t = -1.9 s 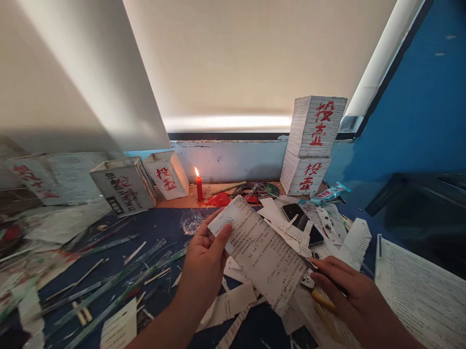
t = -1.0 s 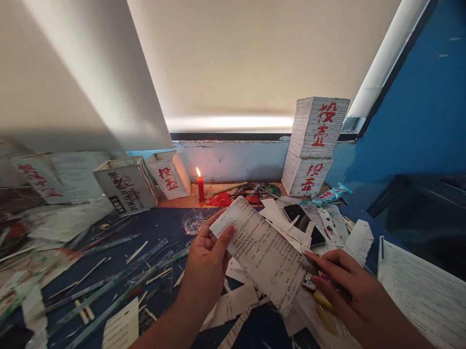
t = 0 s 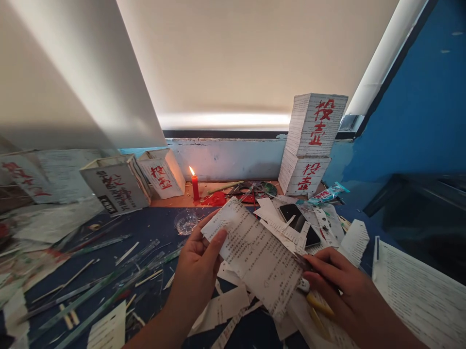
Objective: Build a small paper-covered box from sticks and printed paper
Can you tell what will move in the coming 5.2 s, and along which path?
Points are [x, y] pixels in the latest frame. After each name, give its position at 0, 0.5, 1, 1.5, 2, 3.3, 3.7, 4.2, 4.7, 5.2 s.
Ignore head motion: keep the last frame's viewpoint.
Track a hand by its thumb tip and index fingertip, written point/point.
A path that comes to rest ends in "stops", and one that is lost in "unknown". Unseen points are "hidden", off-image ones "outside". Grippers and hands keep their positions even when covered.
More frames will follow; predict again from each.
paper-covered stick-frame box: [255, 258] [253, 259] [255, 260] [257, 264] [253, 264] [258, 265] [258, 267] [261, 268] stops
small metal craft knife: [312, 269] [308, 267] [301, 262] [301, 260] [300, 257] [290, 249] [285, 244] [278, 235] [273, 228] [274, 225]
left hand: [229, 228]/[218, 213] [228, 231]/[217, 216] [229, 234]/[217, 218] [230, 238]/[218, 218] [227, 235]/[216, 217] [231, 236]/[223, 218] [230, 237]/[224, 219] [231, 241]/[225, 221] stops
right hand: [308, 277]/[297, 272] [304, 273]/[295, 275] [297, 269]/[287, 262] [294, 264]/[289, 260] [291, 263]/[284, 262] [283, 252]/[276, 248] [278, 244]/[273, 249] [267, 236]/[266, 241] [261, 228]/[258, 235] [260, 227]/[258, 226]

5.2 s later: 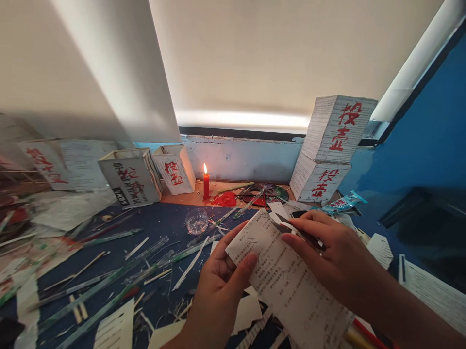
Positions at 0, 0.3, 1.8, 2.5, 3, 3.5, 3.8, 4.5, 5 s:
paper-covered stick-frame box: [288, 279] [286, 279] [287, 276] [307, 257] [304, 257] [292, 257] [284, 253] stops
small metal craft knife: [300, 234] [299, 238] [371, 259] [387, 232] [346, 199] [316, 205] [336, 257] [336, 233] [335, 217]
left hand: [256, 250]/[246, 226] [254, 249]/[245, 226] [242, 235]/[241, 224] [251, 241]/[258, 247] [270, 296]/[256, 223] [272, 302]/[264, 224] [270, 293]/[259, 225] [268, 292]/[259, 225] [270, 298]/[263, 225]
right hand: [285, 235]/[280, 233] [284, 239]/[281, 240] [359, 291]/[335, 251] [355, 233]/[353, 239] [327, 209]/[327, 216] [323, 209]/[308, 195] [346, 266]/[329, 240] unknown

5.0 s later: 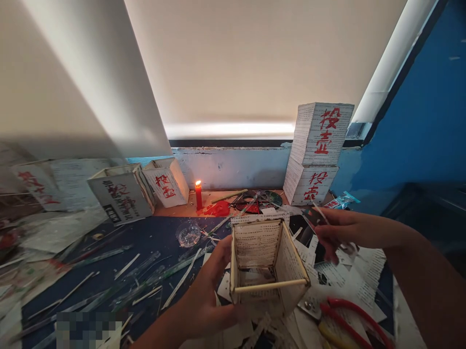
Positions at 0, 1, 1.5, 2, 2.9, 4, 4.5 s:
paper-covered stick-frame box: [267, 266] [270, 270] [276, 278] [274, 276] [277, 278] [284, 286] [284, 283]
small metal craft knife: [320, 221] [311, 221] [308, 227] [308, 228] [307, 230] hidden [305, 228]
left hand: [250, 312]/[247, 235] [251, 324]/[248, 239] [251, 348]/[249, 241] [252, 340]/[251, 241] outside/[251, 245] outside/[251, 248] outside/[254, 248]
right hand: [315, 232]/[314, 237] [327, 227]/[307, 218] [319, 240]/[296, 224] [321, 241]/[299, 228] [323, 244]/[299, 226] unknown

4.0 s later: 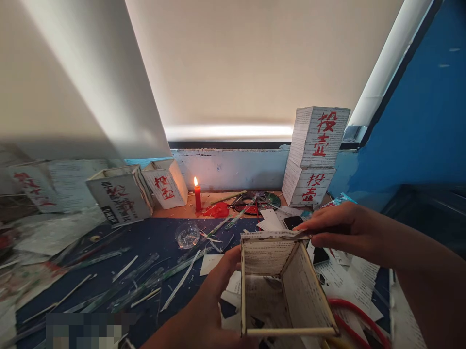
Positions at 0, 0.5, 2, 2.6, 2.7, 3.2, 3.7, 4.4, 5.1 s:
paper-covered stick-frame box: [284, 285] [284, 282] [292, 291] [292, 287] [291, 288] [293, 287] [292, 290] stops
small metal craft knife: hidden [304, 228] [288, 232] [266, 234] [266, 233] [270, 232] [308, 229] [293, 232] [297, 233]

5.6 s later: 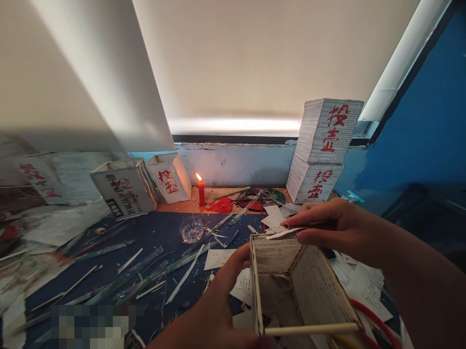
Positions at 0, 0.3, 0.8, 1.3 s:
paper-covered stick-frame box: [299, 288] [299, 286] [304, 291] [307, 296]
small metal craft knife: [300, 229] [293, 229] [283, 232] [277, 233]
right hand: [297, 240]/[282, 228] [294, 238]/[280, 229] [287, 239]/[274, 235] [282, 244]/[268, 235]

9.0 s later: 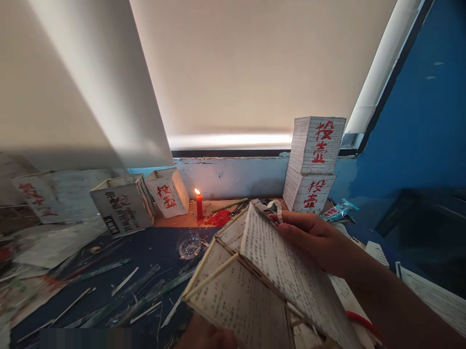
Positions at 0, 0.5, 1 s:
small metal craft knife: [273, 216] [275, 218] [296, 222]
right hand: [279, 228]/[263, 231] [278, 228]/[272, 243] [289, 231]/[289, 237]

